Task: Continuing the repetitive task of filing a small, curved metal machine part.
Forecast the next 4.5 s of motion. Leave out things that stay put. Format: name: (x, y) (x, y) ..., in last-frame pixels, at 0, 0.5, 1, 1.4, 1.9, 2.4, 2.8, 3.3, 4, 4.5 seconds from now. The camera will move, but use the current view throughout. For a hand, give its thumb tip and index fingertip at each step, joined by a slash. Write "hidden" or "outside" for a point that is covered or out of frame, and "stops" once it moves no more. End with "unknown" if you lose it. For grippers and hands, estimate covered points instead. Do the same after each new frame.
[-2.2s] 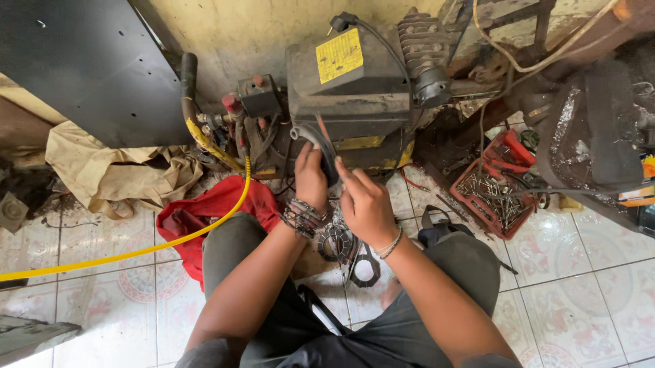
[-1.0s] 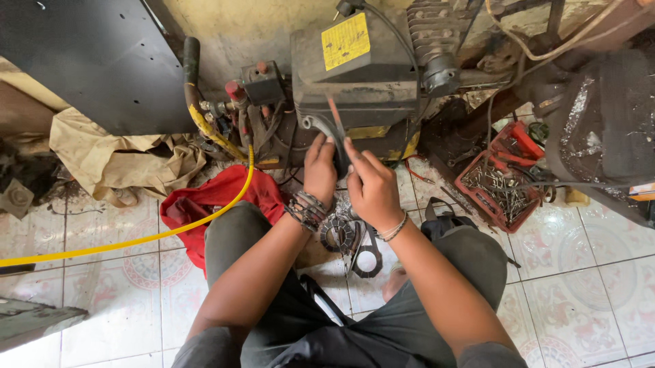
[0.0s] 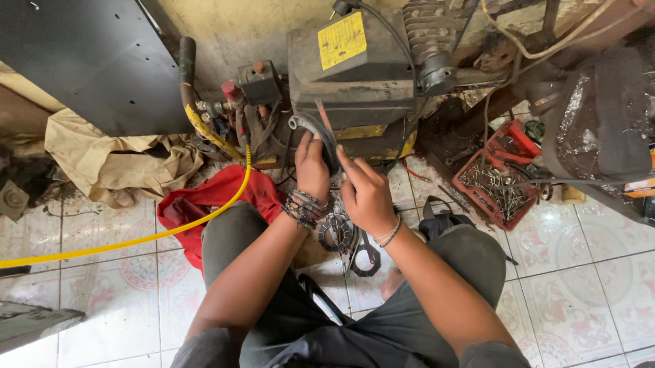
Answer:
curved metal brake shoe: (319, 131) (326, 131) (322, 129) (321, 128) (332, 132) (333, 132) (328, 131) (328, 131) (321, 129) (333, 134)
orange-tipped hacksaw blade: (330, 131) (335, 122) (333, 127) (332, 129) (343, 122) (344, 124) (339, 126) (339, 124) (333, 129) (343, 122)
left hand: (317, 133)/(311, 126) (337, 146)/(331, 132) (320, 136)/(319, 127) (319, 137)/(315, 128) (339, 136)/(334, 128) (343, 138)/(338, 129) (334, 138)/(334, 130) (334, 138)/(332, 131) (323, 135)/(320, 129) (339, 140)/(335, 132)
right hand: (349, 173)/(338, 148) (350, 164)/(341, 139) (352, 170)/(340, 145) (351, 174)/(339, 149) (357, 162)/(348, 136) (359, 164)/(349, 137) (356, 170)/(346, 143) (353, 166)/(344, 141) (349, 172)/(338, 147) (355, 162)/(347, 136)

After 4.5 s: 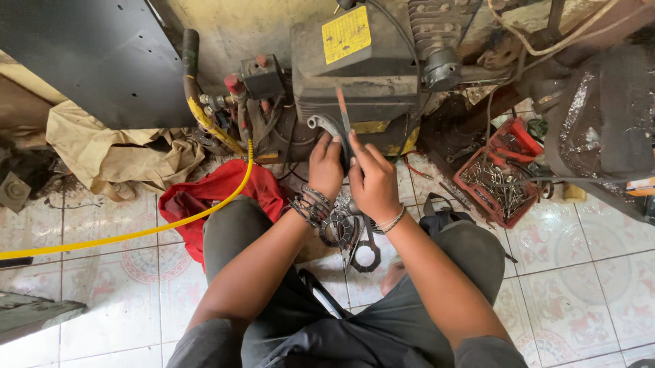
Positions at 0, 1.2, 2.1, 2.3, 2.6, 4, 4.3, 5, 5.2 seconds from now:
curved metal brake shoe: (335, 130) (322, 125) (330, 131) (318, 127) (320, 128) (327, 127) stops
orange-tipped hacksaw blade: (346, 118) (334, 128) (339, 118) (329, 128) (330, 128) (337, 124) (341, 122) stops
left hand: (341, 136)/(337, 128) (324, 132)/(326, 127) (333, 134)/(330, 127) (316, 133)/(312, 124) (322, 138)/(322, 131) (328, 133)/(329, 126) (338, 134)/(336, 128) (341, 136)/(342, 131) (340, 140)/(336, 129)
right hand: (357, 158)/(349, 132) (351, 171)/(340, 147) (352, 157)/(344, 132) (348, 170)/(336, 146) (351, 169)/(338, 144) (354, 165)/(342, 140) (356, 162)/(346, 137) stops

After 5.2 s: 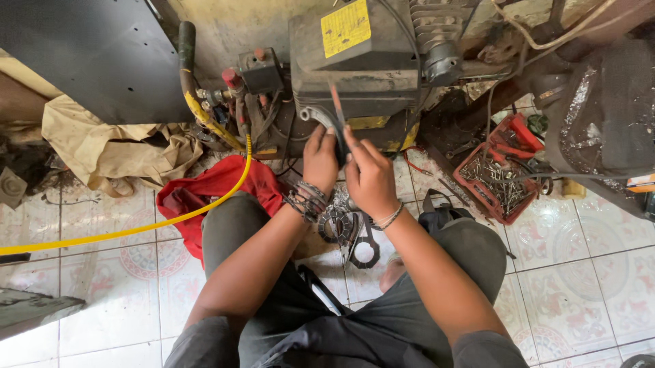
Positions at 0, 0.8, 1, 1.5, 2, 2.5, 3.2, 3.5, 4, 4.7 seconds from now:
curved metal brake shoe: (329, 122) (321, 124) (310, 123) (329, 127) (328, 128) (329, 128) (325, 131) (322, 125) (336, 130) (335, 131)
orange-tipped hacksaw blade: (341, 113) (333, 118) (323, 128) (339, 113) (339, 118) (340, 117) (339, 121) (334, 123) (346, 111) (346, 114)
left hand: (338, 135)/(334, 124) (319, 129)/(315, 123) (312, 120)/(305, 117) (333, 132)/(330, 126) (335, 132)/(332, 128) (335, 128)/(328, 126) (327, 141)/(328, 131) (321, 129)/(319, 123) (338, 137)/(337, 130) (339, 137)/(340, 132)
right hand: (353, 155)/(344, 129) (350, 163)/(337, 136) (344, 171)/(329, 147) (351, 153)/(342, 126) (355, 159)/(343, 134) (355, 158)/(343, 134) (355, 160)/(342, 135) (352, 164)/(339, 140) (360, 151)/(349, 123) (357, 152)/(349, 127)

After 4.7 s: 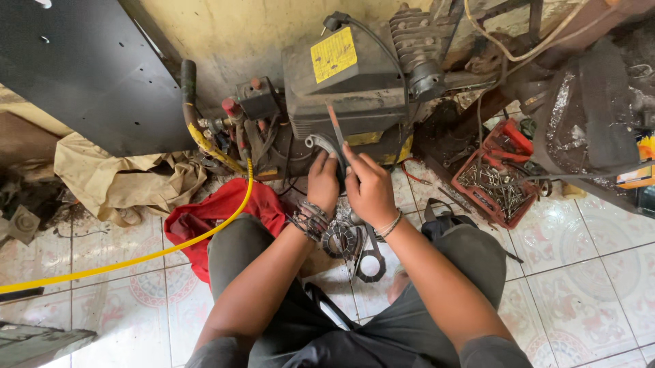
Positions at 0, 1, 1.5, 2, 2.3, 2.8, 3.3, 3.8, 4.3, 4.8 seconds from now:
curved metal brake shoe: (332, 148) (323, 142) (331, 144) (323, 140) (333, 142) (318, 137) (330, 144) (318, 143) (309, 139) (323, 147)
orange-tipped hacksaw blade: (339, 133) (332, 138) (337, 131) (333, 138) (344, 131) (331, 140) (339, 131) (328, 142) (322, 146) (332, 137)
left hand: (335, 154)/(336, 149) (327, 146)/(330, 143) (337, 148)/(337, 142) (329, 146)/(330, 141) (345, 149)/(340, 144) (321, 145)/(321, 139) (339, 149)/(336, 142) (322, 154)/(322, 145) (302, 140)/(298, 136) (330, 155)/(331, 146)
right hand: (353, 168)/(342, 144) (351, 175)/(338, 151) (352, 166)/(341, 144) (352, 177)/(340, 153) (358, 167)/(348, 142) (350, 179)/(336, 156) (352, 168)/(343, 143) (347, 181)/(334, 154) (341, 186)/(329, 162) (345, 174)/(335, 151)

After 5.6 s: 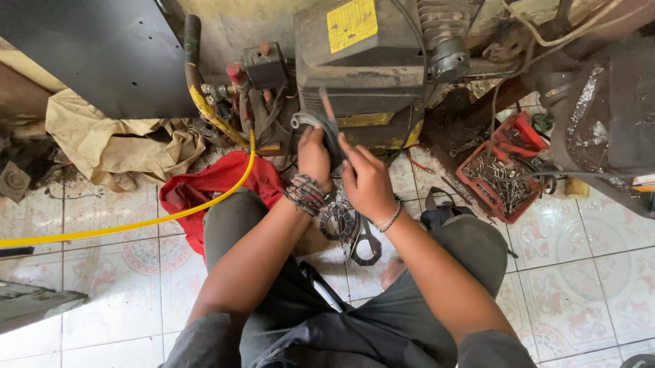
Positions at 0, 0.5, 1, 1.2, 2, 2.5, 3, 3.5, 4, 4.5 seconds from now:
curved metal brake shoe: (322, 126) (306, 121) (320, 121) (315, 117) (326, 120) (335, 120) (330, 121) (341, 127) (335, 120) (331, 115)
orange-tipped hacksaw blade: (333, 121) (321, 131) (332, 117) (329, 124) (339, 112) (346, 106) (342, 115) (351, 108) (346, 115) (344, 112)
left hand: (321, 132)/(324, 126) (300, 116)/(295, 114) (319, 132)/(325, 124) (303, 118)/(298, 113) (329, 126)/(330, 119) (342, 126)/(344, 118) (334, 128)/(338, 125) (345, 129)/(346, 122) (334, 123)/(338, 116) (339, 124)/(341, 113)
right hand: (349, 161)/(338, 137) (342, 168)/(329, 147) (349, 154)/(338, 131) (348, 164)/(336, 141) (352, 152)/(343, 127) (360, 145)/(350, 119) (357, 154)/(347, 128) (362, 147)/(354, 118) (361, 155)/(351, 129) (355, 154)/(347, 126)

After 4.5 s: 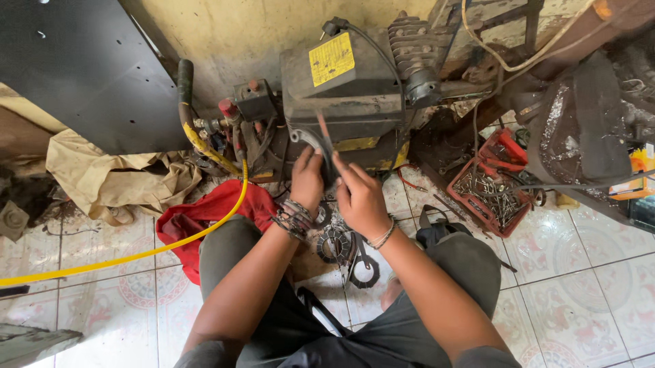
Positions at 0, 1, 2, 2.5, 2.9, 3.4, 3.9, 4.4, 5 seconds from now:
curved metal brake shoe: (318, 144) (319, 147) (319, 146) (331, 150) (331, 151) (309, 142) (322, 146) (321, 145) (335, 153)
left hand: (326, 152)/(328, 141) (321, 149)/(319, 144) (322, 154)/(326, 148) (342, 155)/(338, 149) (342, 156)/(342, 151) (311, 141)/(307, 137) (328, 153)/(331, 148) (328, 151)/(328, 147) (343, 162)/(344, 159)
right hand: (341, 180)/(332, 155) (343, 180)/(331, 157) (347, 185)/(333, 161) (352, 170)/(341, 145) (352, 168)/(341, 145) (342, 187)/(328, 163) (345, 173)/(334, 149) (345, 177)/(334, 153) (350, 168)/(341, 144)

